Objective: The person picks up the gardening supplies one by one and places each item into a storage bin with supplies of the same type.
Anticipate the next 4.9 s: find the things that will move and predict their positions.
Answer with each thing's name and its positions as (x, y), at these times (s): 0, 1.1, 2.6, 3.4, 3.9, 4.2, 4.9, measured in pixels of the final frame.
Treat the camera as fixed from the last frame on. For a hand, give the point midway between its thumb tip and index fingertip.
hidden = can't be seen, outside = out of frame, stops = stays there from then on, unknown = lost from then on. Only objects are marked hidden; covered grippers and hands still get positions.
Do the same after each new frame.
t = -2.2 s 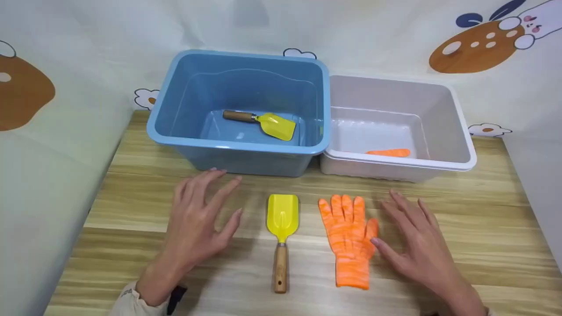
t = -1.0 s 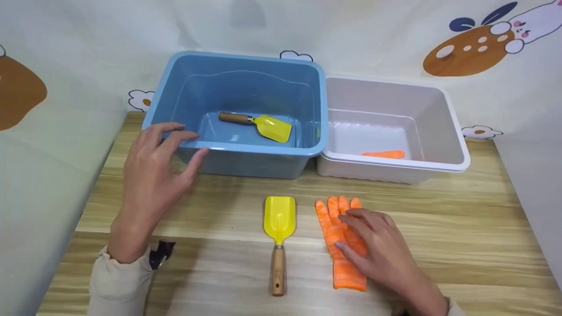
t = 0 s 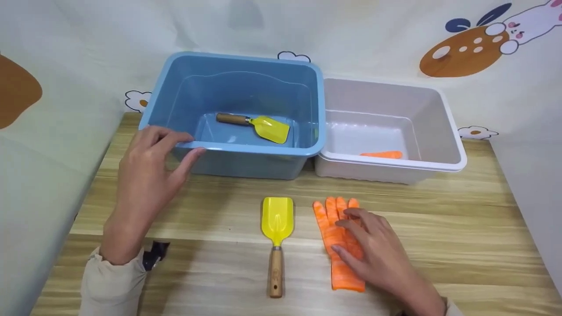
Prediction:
orange glove: (343, 242) (345, 242) (344, 239) (343, 237) (346, 232) (351, 225) (366, 208)
right hand: (332, 238) (339, 240) (339, 243) (342, 240) (345, 235) (352, 227) (373, 210)

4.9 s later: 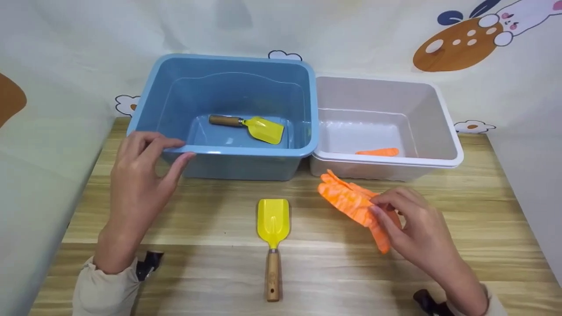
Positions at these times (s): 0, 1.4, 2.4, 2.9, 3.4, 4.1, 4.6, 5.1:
orange glove: (362, 208) (385, 181) (400, 142) (400, 133) (396, 118) (392, 116) (383, 107) (376, 106)
right hand: (369, 209) (395, 182) (414, 140) (412, 130) (407, 115) (396, 112) (389, 105) (380, 102)

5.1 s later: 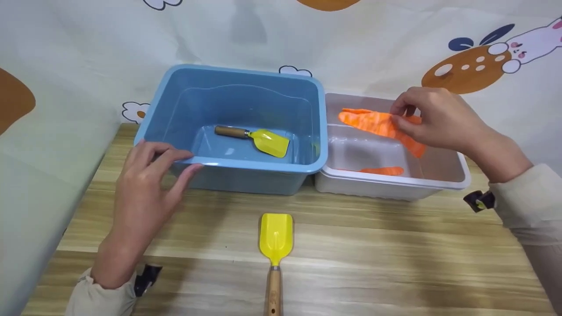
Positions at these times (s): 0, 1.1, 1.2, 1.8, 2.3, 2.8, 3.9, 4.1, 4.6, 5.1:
orange glove: (385, 126) (356, 156) stops
left hand: (192, 166) (192, 166) (192, 166) (192, 166) (192, 166) (192, 165) (192, 166) (192, 165) (192, 170) (236, 207)
right hand: (390, 122) (393, 127) (394, 129) (406, 151) (422, 177) (399, 182) (410, 186) (414, 187) stops

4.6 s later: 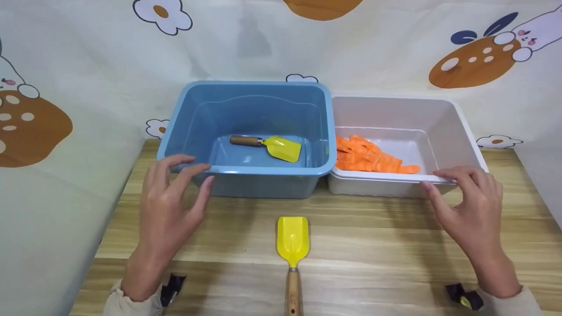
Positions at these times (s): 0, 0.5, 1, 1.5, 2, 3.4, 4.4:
left hand: (209, 177) (252, 210) (283, 244) (289, 265) (295, 276) (282, 271) (283, 267)

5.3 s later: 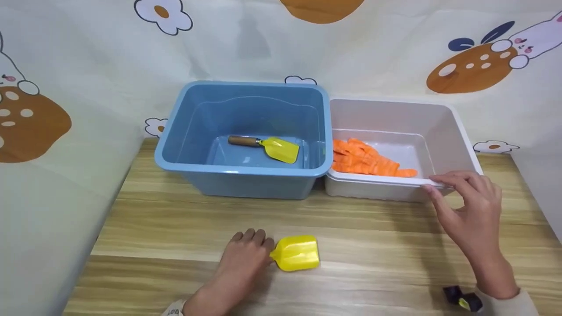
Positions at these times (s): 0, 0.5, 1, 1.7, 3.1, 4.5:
yellow shovel with wooden handle: (273, 255) (271, 257) (270, 252) (254, 247) (215, 214) (194, 144)
left hand: (266, 258) (264, 259) (265, 254) (254, 251) (216, 222) (190, 152)

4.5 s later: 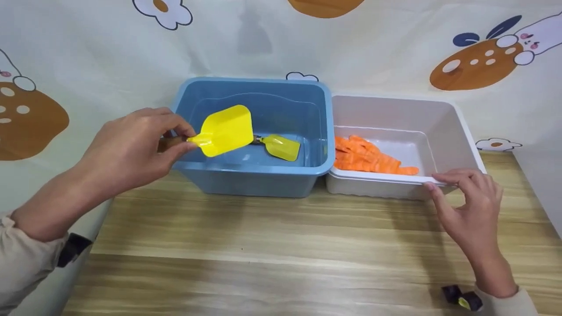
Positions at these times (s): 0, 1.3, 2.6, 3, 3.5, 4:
yellow shovel with wooden handle: (194, 140) (229, 102) (249, 164) stops
left hand: (191, 149) (224, 107) (235, 100) (237, 114) (241, 150) unknown

